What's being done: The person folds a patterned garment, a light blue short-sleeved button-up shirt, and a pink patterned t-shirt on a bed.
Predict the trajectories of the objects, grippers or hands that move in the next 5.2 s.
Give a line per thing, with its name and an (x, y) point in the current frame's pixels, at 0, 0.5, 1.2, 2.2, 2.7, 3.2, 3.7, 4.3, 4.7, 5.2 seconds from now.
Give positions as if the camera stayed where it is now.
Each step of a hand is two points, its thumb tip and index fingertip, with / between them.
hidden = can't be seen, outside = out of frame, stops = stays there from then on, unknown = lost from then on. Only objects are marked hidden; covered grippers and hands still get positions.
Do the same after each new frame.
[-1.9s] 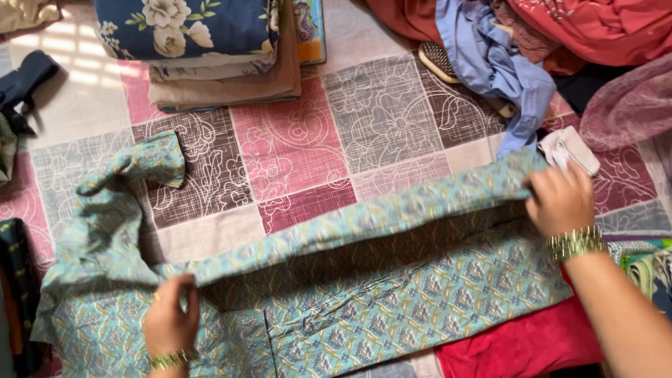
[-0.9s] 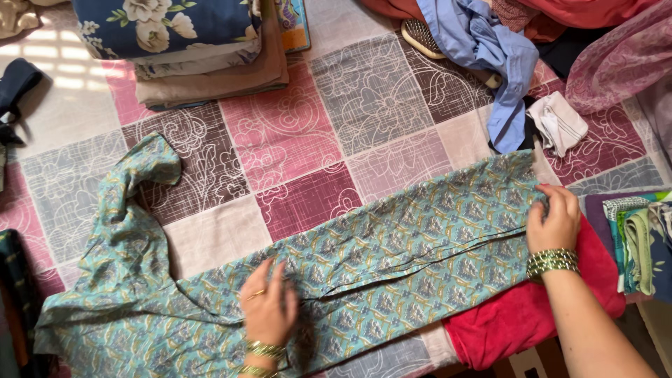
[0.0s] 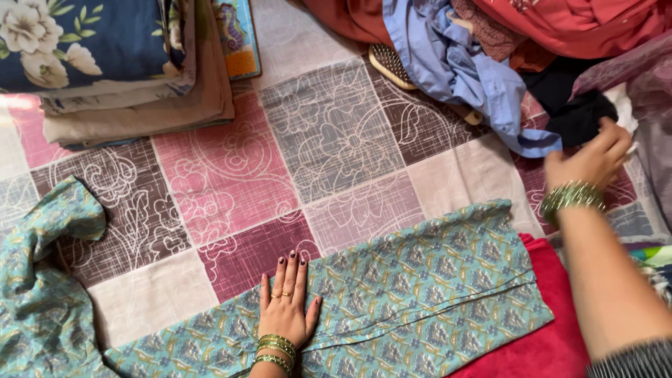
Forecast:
teal patterned garment: (278, 336) (278, 336) (278, 336) (281, 307) (256, 318) (263, 317) (271, 318) (303, 301) (312, 311) (300, 318)
small white cloth: (624, 113) (597, 140) stops
small black cloth: (581, 118) (566, 127) stops
left hand: (318, 296)/(301, 260) (317, 297)/(302, 260) (320, 308)/(297, 266) outside outside outside outside outside outside/(31, 372) outside
right hand: (560, 150)/(604, 124) (396, 285)/(393, 246) (392, 292)/(390, 258) (105, 274)/(127, 255) outside outside outside (257, 316)/(264, 310) (236, 320)/(250, 307) (192, 332)/(198, 309)

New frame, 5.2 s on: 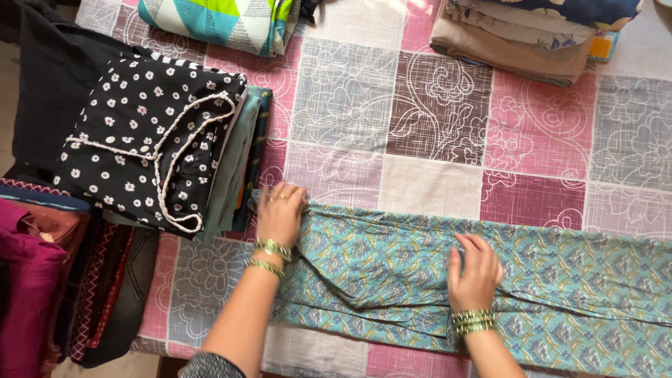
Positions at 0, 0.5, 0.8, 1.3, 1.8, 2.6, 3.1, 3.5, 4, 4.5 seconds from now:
teal patterned garment: (494, 289) (488, 289) (492, 286) (497, 292) (490, 288) (463, 290) (471, 286) (411, 282) (411, 276) (402, 275)
left hand: (300, 201)/(302, 187) (290, 200)/(277, 199) (275, 189)/(275, 184) (308, 219)/(284, 195) (411, 250)/(402, 218) (533, 299)/(534, 265) (548, 279)/(542, 269) (427, 261)/(444, 263) (330, 258)/(354, 253) (271, 252)/(293, 256)
right hand: (456, 251)/(463, 236) (444, 214)/(448, 214) (405, 247)/(415, 219) (422, 261)/(436, 228) (488, 276)/(516, 253) outside outside (466, 307)/(477, 277) (364, 282)/(376, 237) (282, 275)/(294, 226)

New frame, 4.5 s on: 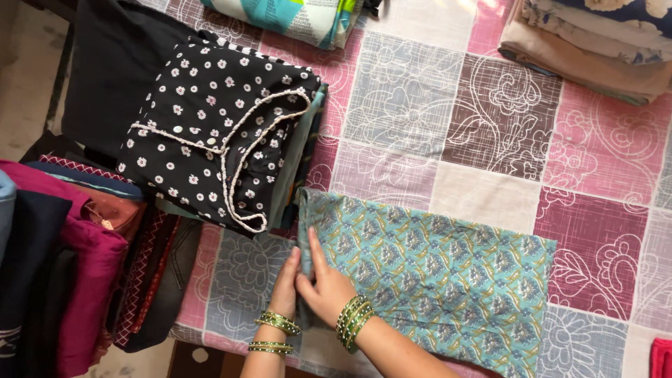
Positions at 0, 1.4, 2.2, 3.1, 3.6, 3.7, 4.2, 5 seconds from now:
teal patterned garment: (425, 283) (478, 281) (463, 283) (478, 284) (472, 284) (477, 285) (425, 278) (436, 277)
left hand: (292, 250)/(312, 255) (485, 300)/(475, 260) (506, 287)/(509, 257) (390, 320)/(371, 281) (528, 329)/(521, 257) (530, 339)/(537, 256) (495, 322)/(508, 287) (488, 307)/(493, 271)
right hand: (304, 275)/(320, 226) outside/(649, 294) (513, 287)/(520, 257) (570, 279)/(597, 253) (608, 292)/(610, 287) (611, 303)/(612, 283) (500, 304)/(527, 257) (467, 300)/(487, 262)

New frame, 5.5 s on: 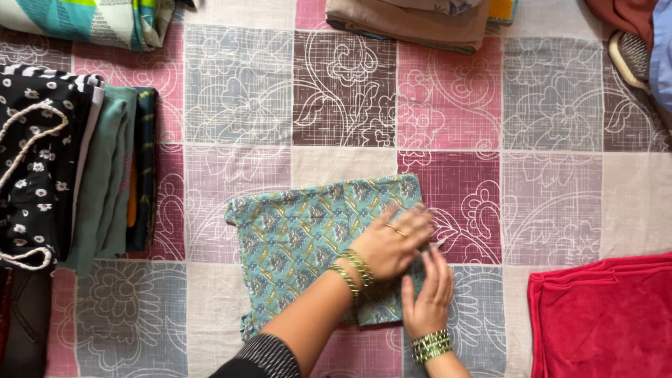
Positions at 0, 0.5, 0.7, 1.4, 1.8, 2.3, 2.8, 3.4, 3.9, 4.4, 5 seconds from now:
teal patterned garment: (328, 252) (326, 254) (338, 263) (293, 263) (277, 256) (280, 261) (308, 238) (318, 237) (314, 231) (315, 229) (320, 234)
left hand: (414, 245)/(430, 217) (382, 185)/(372, 153) (337, 250)/(330, 227) (288, 274)/(277, 264) (258, 275)/(247, 263) (268, 278)/(257, 261) (245, 270)/(242, 259) (267, 220)/(254, 221) (251, 215)/(246, 217) (314, 227)/(304, 195) (265, 228)/(248, 230)
right hand: (406, 277)/(428, 252) (409, 257)/(424, 241) (408, 261)/(416, 243) (325, 273)/(336, 238) (287, 261)/(304, 223) (304, 249)/(306, 232) (324, 285)/(283, 243) (385, 223)/(402, 217) (390, 207)/(401, 207) (342, 225)/(349, 192) (382, 231)/(395, 227)

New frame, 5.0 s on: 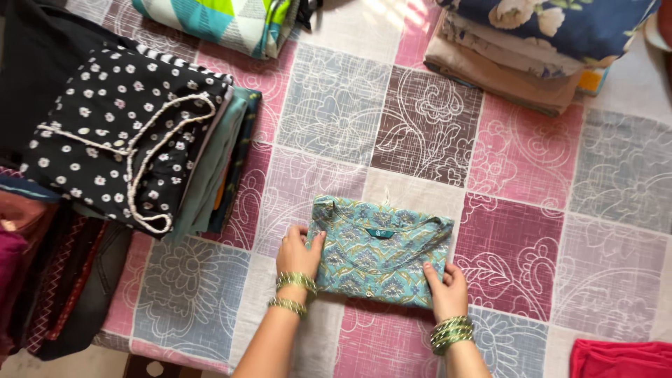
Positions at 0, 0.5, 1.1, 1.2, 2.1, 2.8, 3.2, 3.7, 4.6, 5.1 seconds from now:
teal patterned garment: (380, 252) (250, 277) outside outside outside outside outside stops
left hand: (322, 236)/(304, 234) (251, 227)/(253, 225) (96, 199)/(109, 207) (110, 201)/(126, 212) (141, 151)/(99, 130) (156, 153)/(115, 129) (157, 159)/(116, 136) (248, 141)/(224, 117) (576, 219)/(573, 179) (614, 264)/(610, 223)
right hand: (431, 263)/(441, 262) (414, 193)/(416, 179) (151, 56)/(157, 35) (154, 56)/(158, 36) (137, 141)/(104, 101) (145, 139)/(117, 103) (195, 170)/(187, 128) (213, 65)/(214, 35) outside outside

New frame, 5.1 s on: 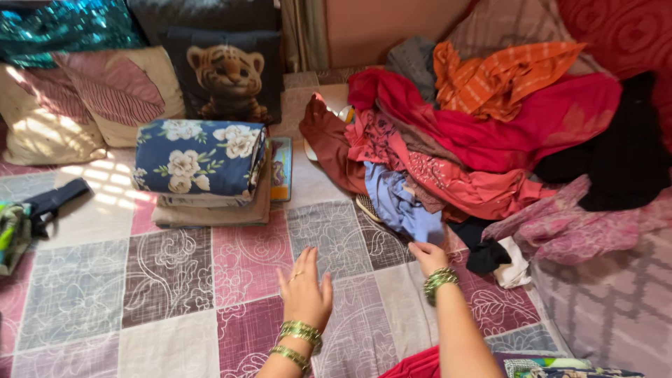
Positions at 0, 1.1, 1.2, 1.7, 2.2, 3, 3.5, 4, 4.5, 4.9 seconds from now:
light blue button-up shirt: (401, 205) outside outside hidden hidden hidden outside outside outside hidden
left hand: (325, 276)/(311, 251) outside outside outside outside/(82, 375) outside outside/(92, 377) (65, 232)/(88, 200) (62, 232)/(99, 236) outside
right hand: (410, 245)/(414, 244) (338, 286)/(324, 283) (344, 274)/(355, 245) outside unknown

